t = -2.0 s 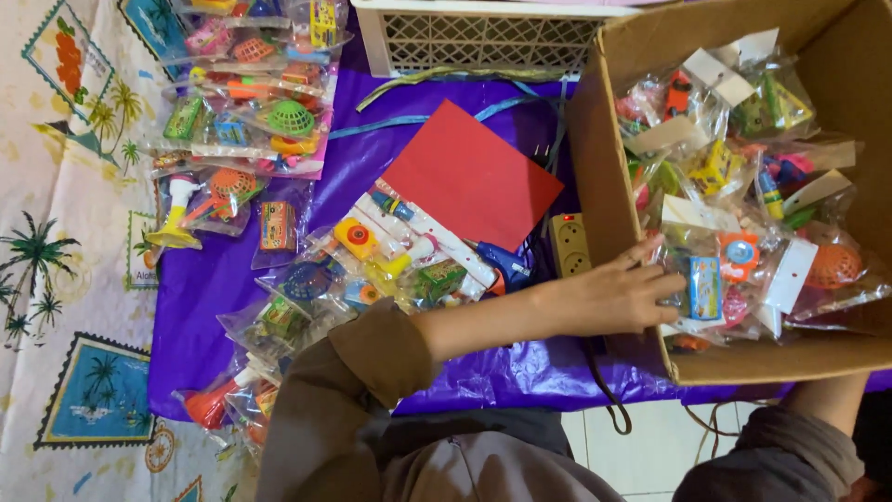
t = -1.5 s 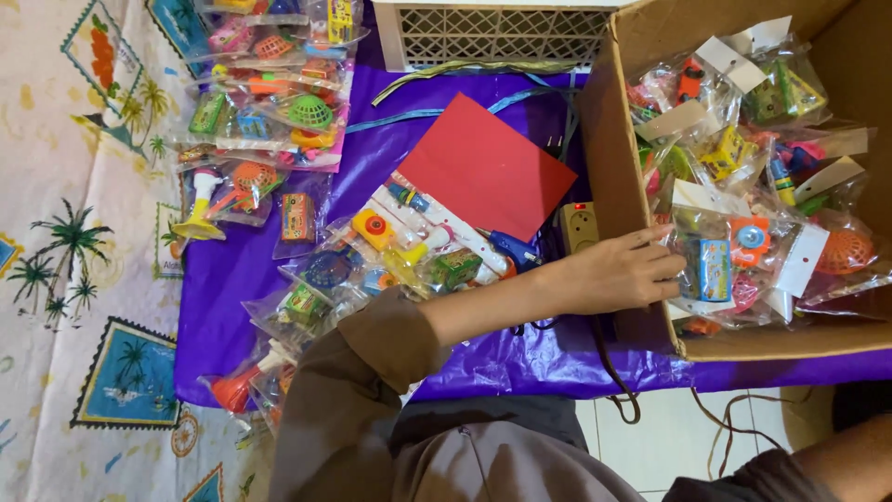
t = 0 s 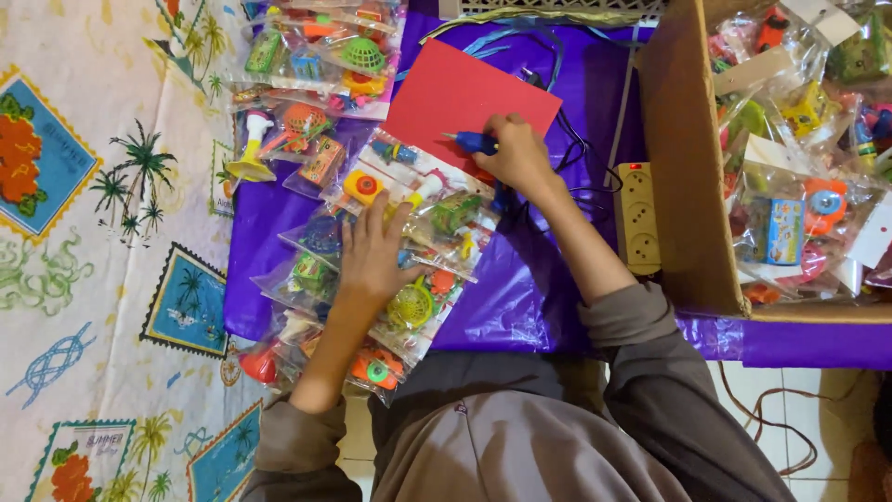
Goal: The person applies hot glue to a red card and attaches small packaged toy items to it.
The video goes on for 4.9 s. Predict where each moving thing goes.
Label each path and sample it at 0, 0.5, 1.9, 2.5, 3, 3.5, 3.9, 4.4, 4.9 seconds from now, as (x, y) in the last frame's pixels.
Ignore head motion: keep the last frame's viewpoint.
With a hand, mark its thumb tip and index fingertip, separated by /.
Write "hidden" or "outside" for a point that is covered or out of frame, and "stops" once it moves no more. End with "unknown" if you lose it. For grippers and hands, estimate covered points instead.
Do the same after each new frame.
blue hot glue gun: (482, 145) (502, 156) stops
black power plug: (532, 79) (578, 127) (748, 181) hidden hidden hidden hidden hidden hidden
left hand: (425, 273)/(409, 202) (444, 282)/(419, 211) (611, 351)/(611, 346) (609, 339)/(606, 296) (420, 280)/(425, 250) (347, 267)/(351, 244) (338, 253)/(344, 233) (323, 254)/(327, 231) (332, 252)/(335, 229)
right hand: (480, 158)/(489, 131) (580, 129)/(595, 126) (707, 228)/(735, 177) (685, 227)/(679, 224) (669, 214)/(664, 211) (665, 226)/(658, 226) (659, 228)/(657, 230) (668, 232)/(668, 229) (658, 240)/(663, 227)

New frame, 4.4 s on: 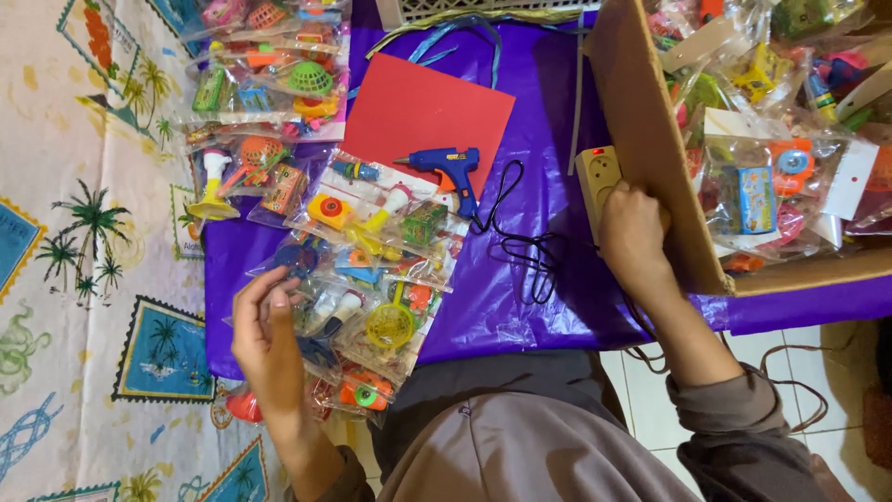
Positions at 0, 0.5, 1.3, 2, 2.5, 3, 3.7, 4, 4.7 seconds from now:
left hand: (277, 294)/(279, 270) (286, 291)/(286, 267) (257, 293)/(255, 274) (267, 253)/(267, 236) (315, 201)/(314, 183) (399, 222)/(403, 197) (398, 222)/(402, 198) (394, 222)/(397, 197) (391, 219)/(393, 198)
right hand: (625, 209)/(624, 207) (616, 219)/(619, 205) (620, 203)/(624, 204) (619, 219)/(618, 218) (605, 229)/(604, 226) (607, 236)/(602, 238) (601, 239)/(594, 243) (607, 234)/(603, 237) (604, 232)/(601, 236)

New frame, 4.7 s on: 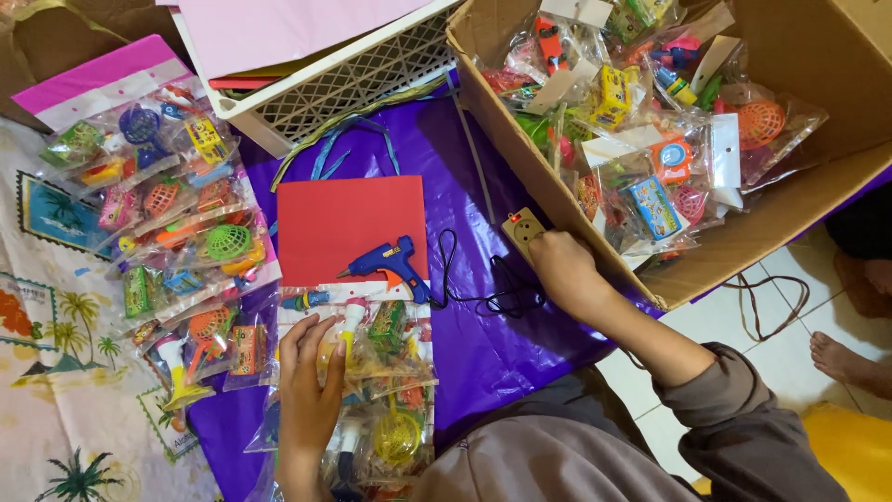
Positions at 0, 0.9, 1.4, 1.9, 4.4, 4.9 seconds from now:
cardboard box of packaged toys: (673, 125) (673, 125) (673, 125) (673, 125) (668, 92) (669, 79)
left hand: (344, 348)/(339, 323) (343, 345)/(335, 319) (344, 346)/(336, 320) (354, 348)/(343, 312) (582, 196)/(517, 169) (415, 234)/(370, 211)
right hand: (550, 257)/(549, 261) (550, 254)/(548, 252) (565, 259)/(560, 254) (553, 258)/(552, 258) (838, 216)/(852, 144) (584, 222)/(584, 183)

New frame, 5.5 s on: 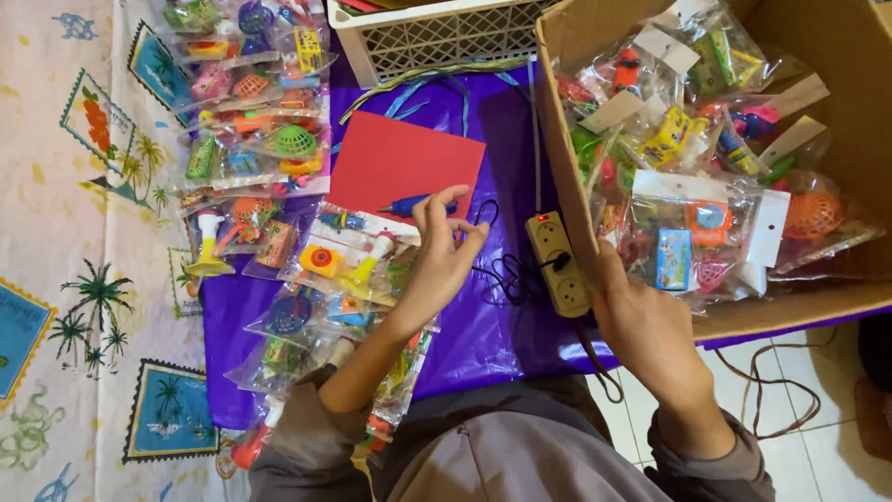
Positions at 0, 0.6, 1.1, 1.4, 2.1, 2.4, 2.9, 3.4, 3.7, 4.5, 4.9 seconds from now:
cardboard box of packaged toys: (725, 167) (659, 148) stops
blue hot glue gun: (429, 208) (429, 208) (410, 214) (419, 205) (381, 119) (368, 161) (416, 165) (415, 171) (421, 162) (451, 139) (450, 147)
left hand: (482, 229)/(464, 191) (309, 272)/(294, 251) (280, 309)/(266, 291) (273, 314)/(259, 293) (325, 261)/(321, 250) (360, 209)/(351, 202) (379, 213)/(369, 203) (373, 224)/(363, 209) (369, 228)/(366, 224) (376, 204)/(374, 197) (368, 226)/(359, 216)
right hand: (599, 296)/(607, 248) (459, 257)/(454, 239) (422, 229)/(440, 198) (427, 219)/(447, 188) (383, 156)/(399, 126) (394, 181)/(374, 153) (441, 192)/(426, 163) (437, 198)/(436, 167) (435, 187)/(435, 160) (455, 151)/(437, 152) (453, 161)/(442, 161)

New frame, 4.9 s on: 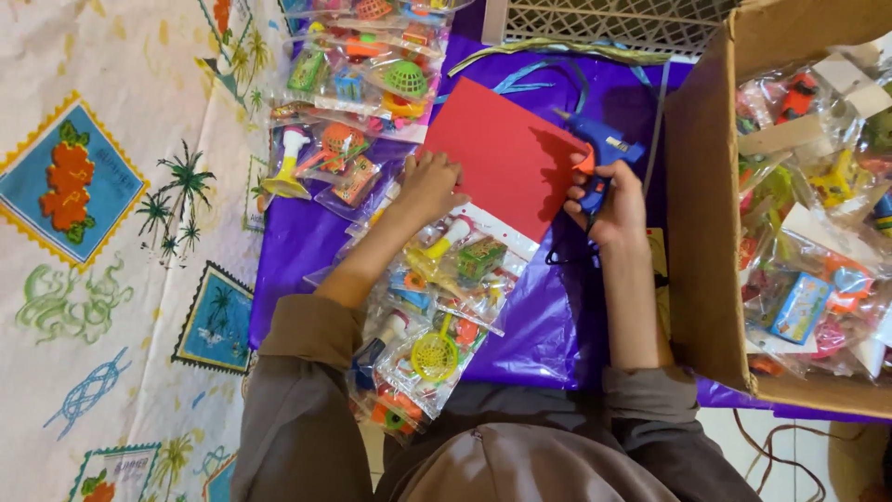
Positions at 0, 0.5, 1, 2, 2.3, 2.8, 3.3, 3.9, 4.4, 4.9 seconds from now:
blue hot glue gun: (604, 146) (587, 147) (601, 134) (595, 139) (586, 145) (582, 134) (534, 153) (532, 172) stops
left hand: (463, 196)/(456, 183) (477, 183)/(477, 186) (553, 109)/(551, 110) (559, 124)/(569, 99) (551, 119)/(554, 114) (554, 151)/(543, 166) (538, 169)/(515, 189) (534, 203)/(510, 212) stops
right hand: (600, 162)/(579, 156) (571, 169)/(576, 174) (583, 159)/(589, 168) (570, 167)/(574, 173) (565, 172)/(571, 182) (566, 163)/(567, 173) (557, 188)/(566, 196) (538, 196)/(550, 169) (527, 187)/(543, 173) (529, 185)/(545, 176)

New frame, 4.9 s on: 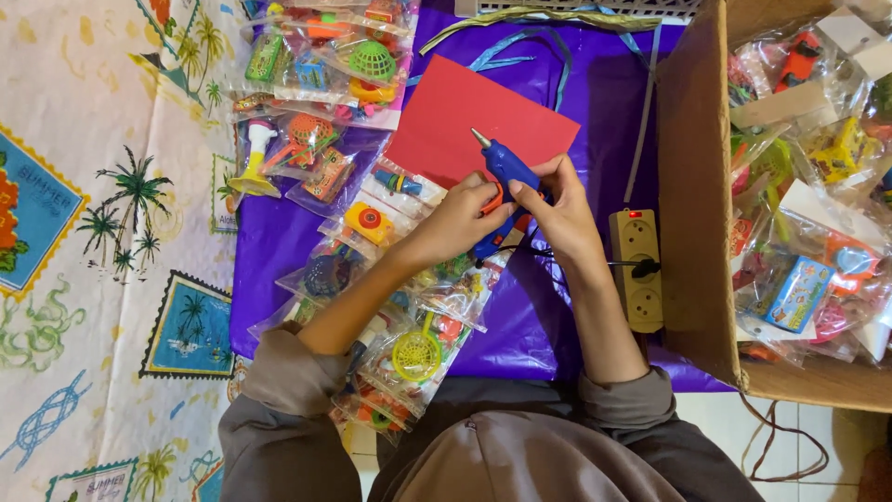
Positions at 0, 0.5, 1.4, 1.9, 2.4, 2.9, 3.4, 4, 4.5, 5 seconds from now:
right hand: (511, 184)/(529, 172) (510, 185)/(527, 173) (501, 174)/(520, 172) (501, 178)/(519, 171) (500, 173)/(516, 173) (511, 174)/(514, 158) (506, 176)/(510, 159) (507, 174)/(514, 162) (515, 158)/(521, 140) (543, 157)/(532, 160)

